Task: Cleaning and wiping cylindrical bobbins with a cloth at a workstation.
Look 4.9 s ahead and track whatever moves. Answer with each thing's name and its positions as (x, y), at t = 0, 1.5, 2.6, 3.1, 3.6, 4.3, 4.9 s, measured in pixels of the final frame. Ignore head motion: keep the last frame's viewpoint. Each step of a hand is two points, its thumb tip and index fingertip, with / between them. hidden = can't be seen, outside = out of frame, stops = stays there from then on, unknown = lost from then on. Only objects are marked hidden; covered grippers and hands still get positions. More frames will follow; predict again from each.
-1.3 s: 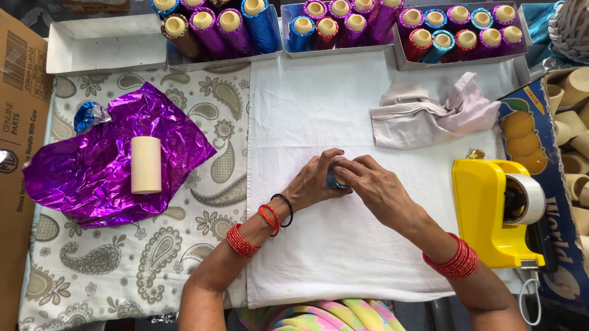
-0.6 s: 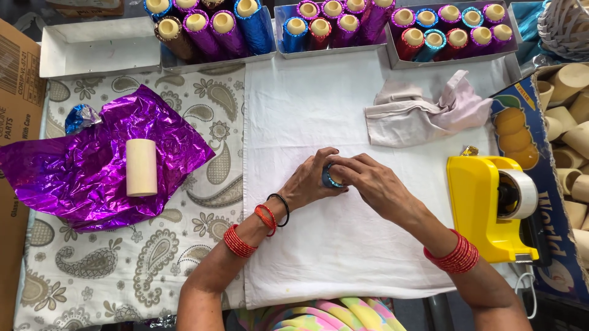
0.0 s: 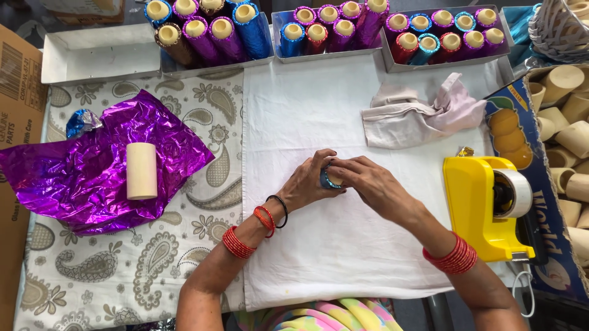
small round wooden cap: hidden hidden outside (350, 170) (347, 176) (338, 173) (334, 170)
right hand: (351, 184)/(329, 166) outside outside (358, 167)/(343, 160) (354, 190)/(337, 170) (357, 180)/(330, 170) (359, 185)/(332, 170)

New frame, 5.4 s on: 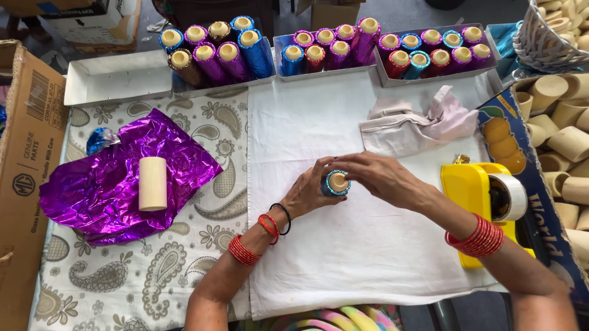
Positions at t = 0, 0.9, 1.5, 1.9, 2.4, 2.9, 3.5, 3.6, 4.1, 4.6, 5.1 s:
blue foil-wrapped bobbin: (336, 184) (330, 189) (339, 187) (337, 182) (298, 139) (304, 145) (184, 98) (154, 77) (147, 60) (160, 70) (163, 74)
small round wooden cap: (339, 182) (340, 183) (341, 184) (339, 178) (296, 130) (307, 140) (179, 91) (144, 66) (138, 50) (153, 62) (155, 64)
left hand: (345, 200)/(336, 159) (346, 201)/(336, 161) (348, 203)/(338, 160) (348, 195)/(333, 157) (309, 145)/(288, 117) (319, 155)/(295, 126) (203, 96)/(167, 83) (168, 70)/(128, 62) (161, 57)/(121, 48) (174, 72)/(145, 61) (174, 72)/(143, 52)
right hand: (351, 182)/(329, 165) (352, 194)/(330, 184) (363, 166)/(360, 153) (371, 166)/(365, 156) (372, 162)/(365, 154) (370, 165)/(362, 157) (367, 165)/(358, 158) (364, 164)/(357, 157) (367, 158)/(361, 152) (370, 159)/(364, 155) (370, 163)/(365, 158)

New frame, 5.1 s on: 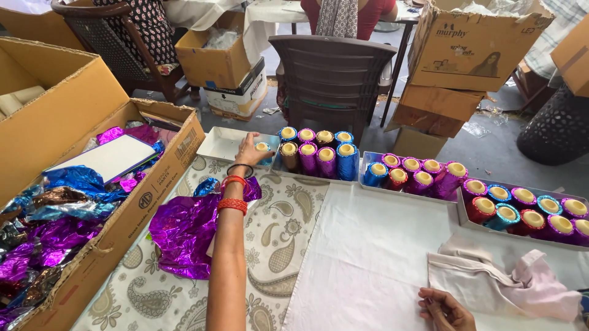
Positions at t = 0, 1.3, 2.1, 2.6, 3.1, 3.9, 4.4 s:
plain hollow wooden bobbin: hidden hidden hidden hidden hidden (493, 259) (417, 289)
pale pink cloth: (502, 286) (502, 286) (502, 286) (502, 286) (502, 286) (502, 286) (500, 270)
left hand: (273, 154)/(257, 134) (263, 158)/(271, 140) (315, 251)/(319, 233) (382, 327)/(391, 303) outside/(397, 321) (395, 274)/(400, 263) (394, 260)/(394, 250)
right hand: (431, 301)/(426, 291) (431, 302)/(424, 293) (421, 306)/(417, 297) (419, 309)/(419, 287) outside (490, 283)/(506, 255) (483, 269)/(491, 250)

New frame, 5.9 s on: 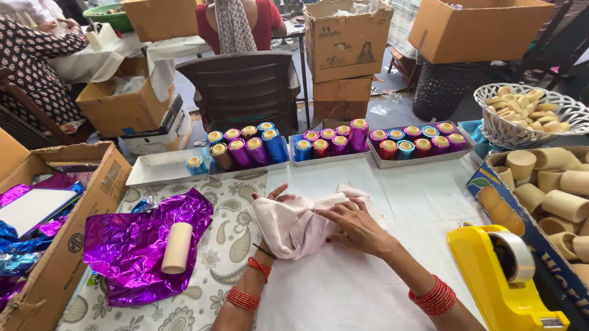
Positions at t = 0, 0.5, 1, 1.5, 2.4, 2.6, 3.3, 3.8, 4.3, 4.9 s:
plain hollow wooden bobbin: (354, 231) (354, 231) (354, 231) (341, 223) (345, 222) (351, 226) (346, 231) (333, 208) (339, 215) (339, 213)
pale pink cloth: (304, 223) (306, 222) (389, 184) (380, 200) (370, 226) (363, 247) (362, 249) (348, 237) (348, 244) (341, 231)
left hand: (256, 196)/(275, 191) (264, 198)/(275, 208) (342, 226)/(334, 212) (343, 227)/(334, 224) (343, 221)/(340, 208) (346, 229)/(342, 203) (345, 227)/(343, 208) (333, 213)/(335, 201) (333, 219)/(334, 197) (328, 211)/(332, 207)
right hand: (330, 240)/(316, 210) (329, 212)/(321, 207) (445, 148)/(440, 150) (405, 172)/(393, 168) (359, 221)/(355, 213) (364, 215)/(347, 221) (356, 224)/(350, 240) (338, 226)/(346, 207) (346, 201)/(333, 208) (333, 225)/(335, 201)

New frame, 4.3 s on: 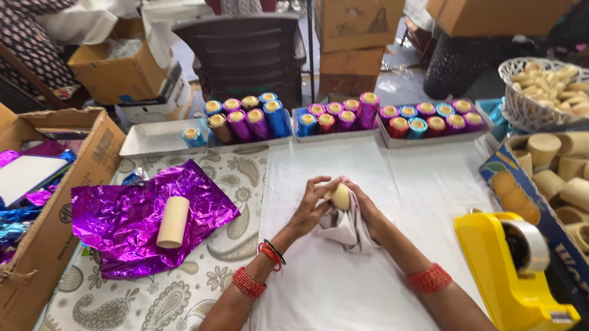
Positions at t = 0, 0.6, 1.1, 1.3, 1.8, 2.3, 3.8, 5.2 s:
plain hollow wooden bobbin: (340, 196) (339, 194) (339, 193) (335, 186) (342, 195) (340, 197) (322, 186) (331, 188)
pale pink cloth: (348, 225) (341, 214) (346, 226) (342, 224) (347, 231) (344, 233) (341, 224) (348, 231)
left hand: (333, 201)/(335, 177) (328, 191)/(332, 187) (332, 197)/(333, 194) (334, 194)/(336, 193) (330, 193)/(333, 191) (338, 201)/(339, 196) (309, 180)/(322, 190) (329, 193)/(321, 175)
right hand: (348, 181)/(334, 188) (333, 206)/(336, 182) (354, 180)/(339, 184) (340, 193)/(343, 176) (355, 180)/(334, 192) (354, 182)/(336, 190) (329, 203)/(332, 187) (349, 186)/(337, 194)

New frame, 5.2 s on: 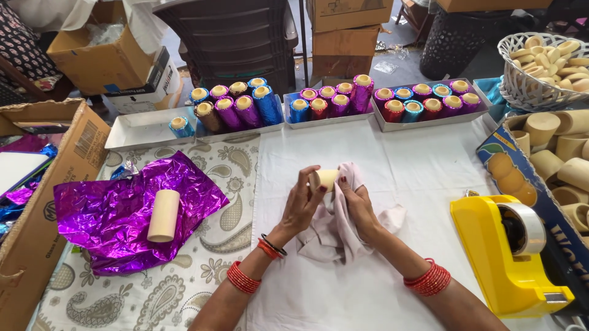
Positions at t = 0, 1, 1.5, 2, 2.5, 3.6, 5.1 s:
left hand: (321, 185)/(314, 167) (307, 172)/(316, 182) (308, 176)/(315, 186) (309, 176)/(316, 187) (311, 176)/(316, 179) (317, 183)/(317, 174) (325, 190)/(323, 174)
right hand: (343, 178)/(331, 186) (330, 199)/(332, 185) (330, 199)/(335, 182) (329, 200)/(333, 188) (330, 198)/(330, 193) (331, 196)/(329, 189) (343, 191)/(335, 182)

